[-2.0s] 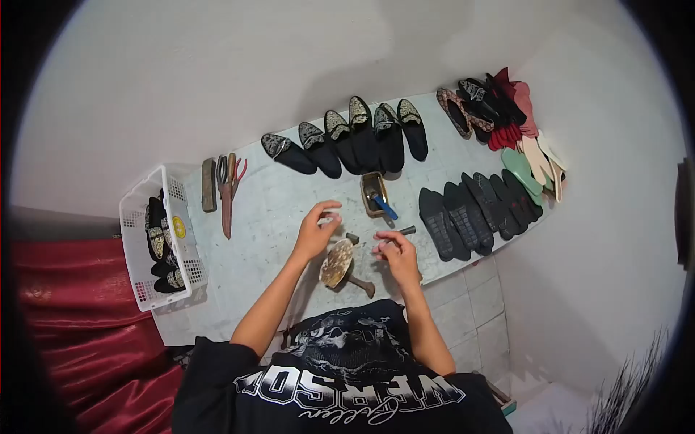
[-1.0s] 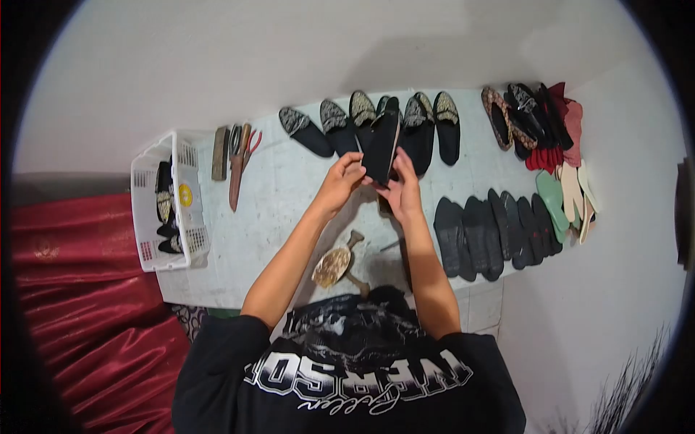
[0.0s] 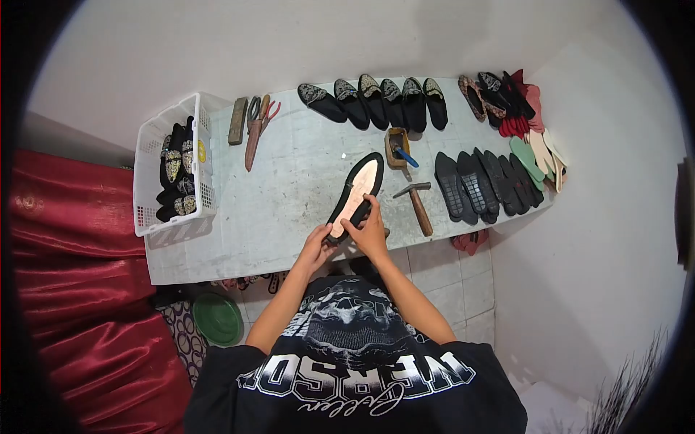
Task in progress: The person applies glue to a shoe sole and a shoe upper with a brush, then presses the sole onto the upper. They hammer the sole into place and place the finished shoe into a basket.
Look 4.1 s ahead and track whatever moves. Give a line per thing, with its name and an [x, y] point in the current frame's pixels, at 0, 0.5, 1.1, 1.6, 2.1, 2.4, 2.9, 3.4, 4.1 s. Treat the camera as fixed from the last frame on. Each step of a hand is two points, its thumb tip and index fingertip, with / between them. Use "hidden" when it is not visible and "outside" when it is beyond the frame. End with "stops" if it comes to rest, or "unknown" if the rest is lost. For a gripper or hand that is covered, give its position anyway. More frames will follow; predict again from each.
black shoe upper with pale insole: [356, 196] [354, 198] [351, 196] [351, 196] [351, 196] [352, 197] [345, 191] [340, 181] [340, 180]
metal cobbler's anvil: [365, 209] [365, 209] [365, 209] [365, 209] [365, 209] [367, 208] [357, 212] [348, 213] [341, 209]
black rubber sole: [472, 184] [472, 184] [472, 184] [470, 186] [465, 187] [426, 197] [391, 215] stops
left hand: [329, 225]/[333, 227] [328, 225]/[314, 216] [439, 202]/[436, 193] [475, 200]/[468, 195] [397, 215]/[389, 210] [358, 214]/[343, 218] [344, 209]/[339, 204] [339, 200]/[332, 193] [367, 234]/[378, 218]
right hand: [343, 223]/[366, 197] [371, 216]/[389, 188] [433, 211]/[432, 202] [479, 203]/[485, 190] [460, 196]/[461, 194] [416, 208]/[419, 206] [371, 224]/[378, 222] [365, 225]/[369, 227] [423, 224]/[423, 206]

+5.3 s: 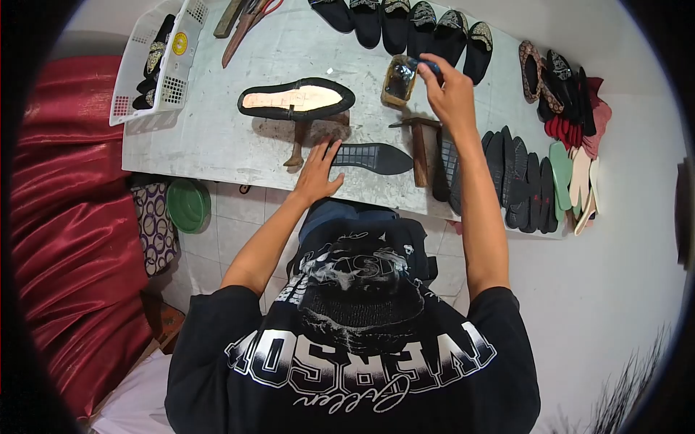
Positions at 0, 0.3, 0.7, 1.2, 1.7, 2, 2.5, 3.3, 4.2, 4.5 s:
black rubber sole: [367, 157] [369, 158] [366, 157] [366, 157] [362, 159] [358, 162] stops
blue-handled glue brush: [425, 66] [418, 92] [403, 150] [404, 165] [392, 167] [412, 160] [416, 163] [389, 178] stops
left hand: [343, 174]/[339, 140] [347, 171]/[342, 140] [346, 167]/[340, 142] [346, 167]/[341, 142] [340, 176]/[335, 152] [333, 184]/[332, 156] [322, 189]/[326, 161] stops
right hand: [421, 67]/[423, 58] [417, 94]/[419, 85] [409, 149]/[410, 146] [411, 159]/[413, 160] [386, 168]/[393, 161] [406, 159]/[411, 154] [407, 165]/[412, 160] [382, 172]/[386, 176] [384, 173]/[391, 177] [374, 174]/[382, 174]

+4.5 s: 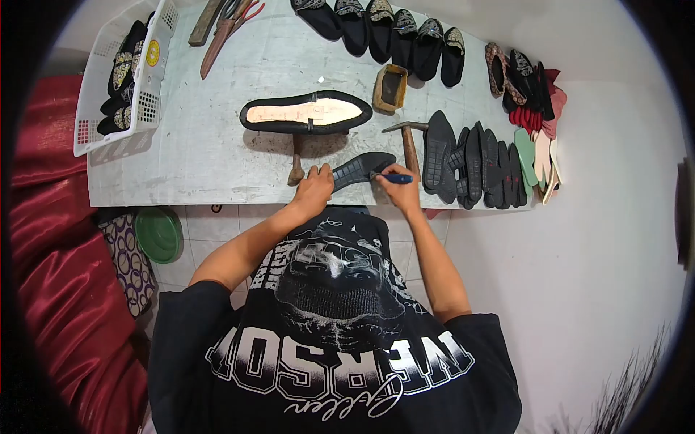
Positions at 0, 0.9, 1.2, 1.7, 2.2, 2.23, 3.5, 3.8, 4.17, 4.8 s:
blue-handled glue brush: [391, 177] [408, 159] [406, 159] [381, 160] [387, 155] [385, 155] [377, 170] [378, 175] [403, 164] [382, 167]
right hand: [379, 178]/[385, 177] [400, 156]/[407, 154] [395, 156]/[402, 155] [371, 158]/[379, 158] [376, 156]/[381, 154] [374, 156]/[378, 154] [369, 170]/[374, 168] [368, 176]/[374, 174] [392, 163]/[397, 160] [374, 165]/[378, 162]

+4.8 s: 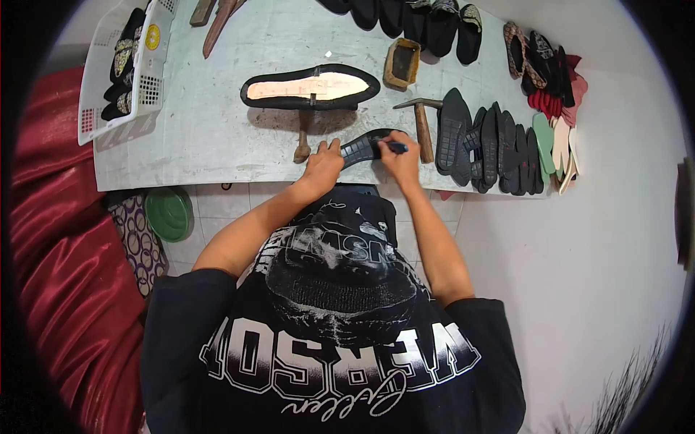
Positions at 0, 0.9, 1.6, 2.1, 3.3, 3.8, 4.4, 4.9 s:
blue-handled glue brush: [392, 145] [406, 146] [417, 154] [421, 147] [400, 128] [403, 127] [396, 127] [364, 148]
left hand: [333, 172]/[334, 154] [335, 174]/[335, 150] [327, 176]/[323, 154] [333, 172]/[333, 152] [333, 175]/[335, 152] [333, 173]/[334, 153] [332, 172]/[334, 152] [315, 156]/[321, 149]
right hand: [384, 143]/[388, 139] [400, 146]/[405, 145] [422, 149]/[419, 147] [421, 143]/[421, 144] [397, 124]/[403, 131] [401, 119]/[406, 129] [392, 122]/[398, 130] [359, 141]/[366, 146]

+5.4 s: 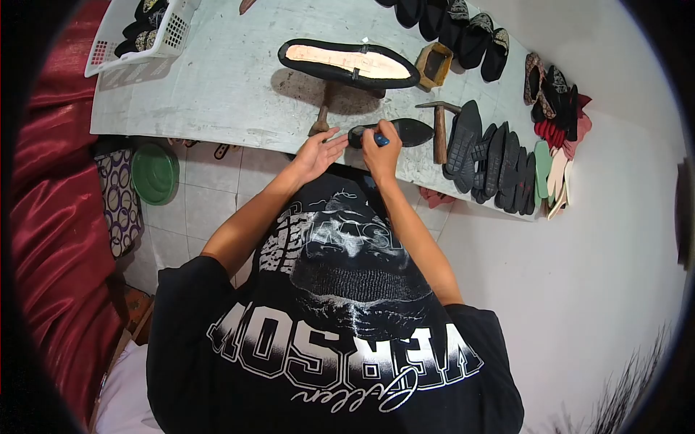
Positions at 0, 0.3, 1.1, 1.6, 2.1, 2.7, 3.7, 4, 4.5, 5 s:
blue-handled glue brush: [377, 137] [379, 134] [366, 123] [363, 126] [373, 127] [375, 147] [373, 152] [443, 153] [394, 153] [365, 158]
left hand: [329, 131]/[339, 128] [328, 132]/[340, 128] [329, 131]/[340, 127] [330, 132]/[340, 129] [330, 132]/[341, 128] [331, 132]/[340, 128] [331, 134]/[340, 130] [332, 135]/[339, 130] [338, 165]/[350, 140] [339, 167]/[350, 143]
right hand: [371, 129]/[378, 136] [378, 128]/[383, 134] [359, 120]/[367, 122] [360, 124]/[367, 124] [364, 133]/[369, 131] [366, 147]/[373, 146] [362, 146]/[371, 150] [436, 145]/[440, 152] [384, 147]/[391, 155] [364, 155]/[368, 151]

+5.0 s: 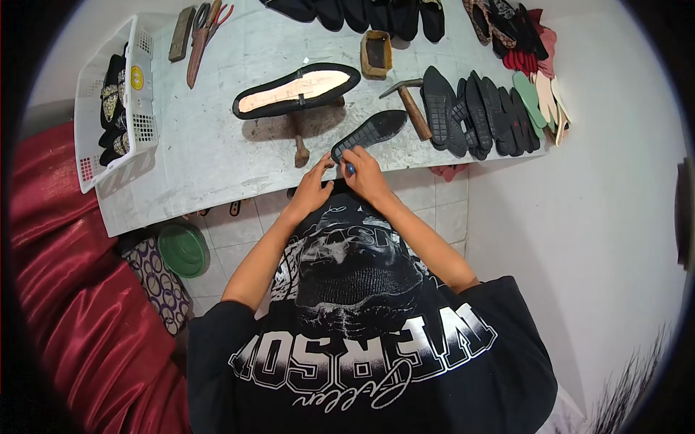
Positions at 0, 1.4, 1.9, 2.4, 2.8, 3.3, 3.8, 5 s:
blue-handled glue brush: [349, 166] [390, 138] [352, 155] [340, 160] [385, 120] [381, 122] [379, 130] [357, 158]
right hand: [347, 164]/[348, 159] [377, 138]/[384, 135] [343, 162]/[343, 153] [336, 155]/[339, 151] [378, 120]/[384, 118] [371, 120]/[377, 125] [368, 126]/[375, 131] [350, 154]/[355, 152]

